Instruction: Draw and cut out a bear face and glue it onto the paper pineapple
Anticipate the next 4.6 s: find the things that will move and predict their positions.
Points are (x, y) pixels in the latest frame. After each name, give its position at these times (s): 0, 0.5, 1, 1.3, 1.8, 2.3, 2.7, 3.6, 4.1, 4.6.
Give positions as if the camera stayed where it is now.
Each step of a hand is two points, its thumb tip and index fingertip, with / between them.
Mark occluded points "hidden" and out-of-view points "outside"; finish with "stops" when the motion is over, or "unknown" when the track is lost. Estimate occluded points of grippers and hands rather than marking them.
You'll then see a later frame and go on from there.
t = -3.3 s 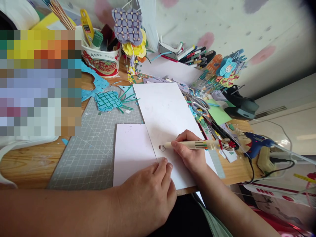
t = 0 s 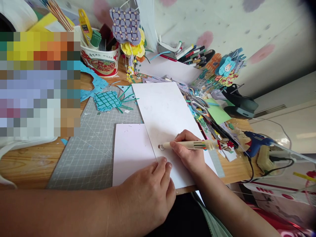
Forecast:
cream multicolor pen: (194, 145) (193, 145) (193, 145) (193, 145) (193, 145) (193, 146) (193, 145) (194, 145) (194, 145) (212, 140)
right hand: (171, 143)/(177, 147) (170, 143)/(177, 147) (170, 143)/(176, 147) (170, 143)/(176, 147) (170, 144)/(176, 147) (170, 144)/(176, 148) (170, 144)/(176, 147) (169, 143)/(177, 148) (170, 143)/(177, 148) (199, 129)/(199, 140)

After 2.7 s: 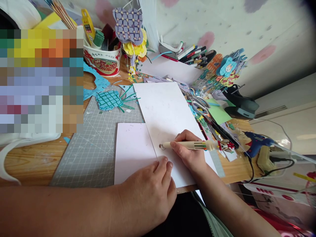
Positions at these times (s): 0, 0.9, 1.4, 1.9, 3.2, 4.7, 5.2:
cream multicolor pen: (195, 145) (195, 145) (195, 145) (214, 140) (215, 144) (198, 143) (198, 144)
left hand: (167, 194)/(171, 180) (169, 192)/(172, 181) (168, 191)/(172, 181) (169, 191)/(172, 181) (177, 198)/(178, 189) (169, 196)/(173, 185) (169, 197)/(173, 185)
right hand: (171, 143)/(178, 147) (171, 143)/(178, 147) (171, 143)/(178, 148) (201, 129)/(200, 140) (196, 133)/(200, 138) (174, 139)/(183, 146) (174, 141)/(183, 147)

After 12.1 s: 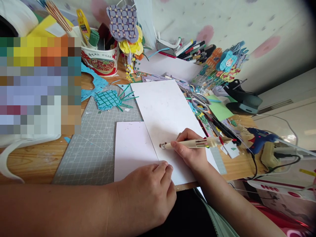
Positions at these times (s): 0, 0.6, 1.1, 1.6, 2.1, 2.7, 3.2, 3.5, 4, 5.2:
left hand: (169, 194)/(171, 184) (168, 194)/(171, 184) (167, 192)/(171, 183) (168, 188)/(161, 185) (168, 187)/(162, 186) (169, 188)/(166, 184) stops
right hand: (171, 142)/(180, 146) (174, 140)/(182, 144) (178, 137)/(183, 142) (177, 136)/(182, 143) (177, 137)/(178, 144) (173, 139)/(177, 145) (173, 141)/(179, 146) stops

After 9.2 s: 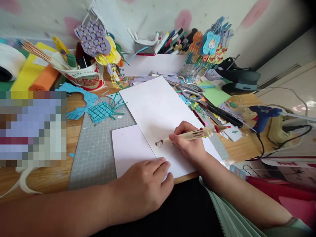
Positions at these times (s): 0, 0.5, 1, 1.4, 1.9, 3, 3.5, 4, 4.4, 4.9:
cream multicolor pen: (194, 135) (189, 136) (188, 137) (188, 137) (188, 136) (207, 127) (206, 151) (199, 163) stops
left hand: (166, 180)/(171, 176) (165, 180)/(169, 177) (166, 181)/(170, 178) (165, 181)/(170, 178) (165, 181)/(170, 178) (167, 190)/(174, 189) (145, 150)/(146, 144) (147, 146)/(147, 135) (146, 130)/(142, 123) (144, 124)/(143, 115)
right hand: (169, 135)/(178, 138) (165, 137)/(176, 141) (165, 139)/(175, 142) (165, 139)/(175, 142) (166, 138)/(175, 141) (190, 116)/(194, 119) (191, 135)/(188, 126) (190, 153)/(186, 142) stops

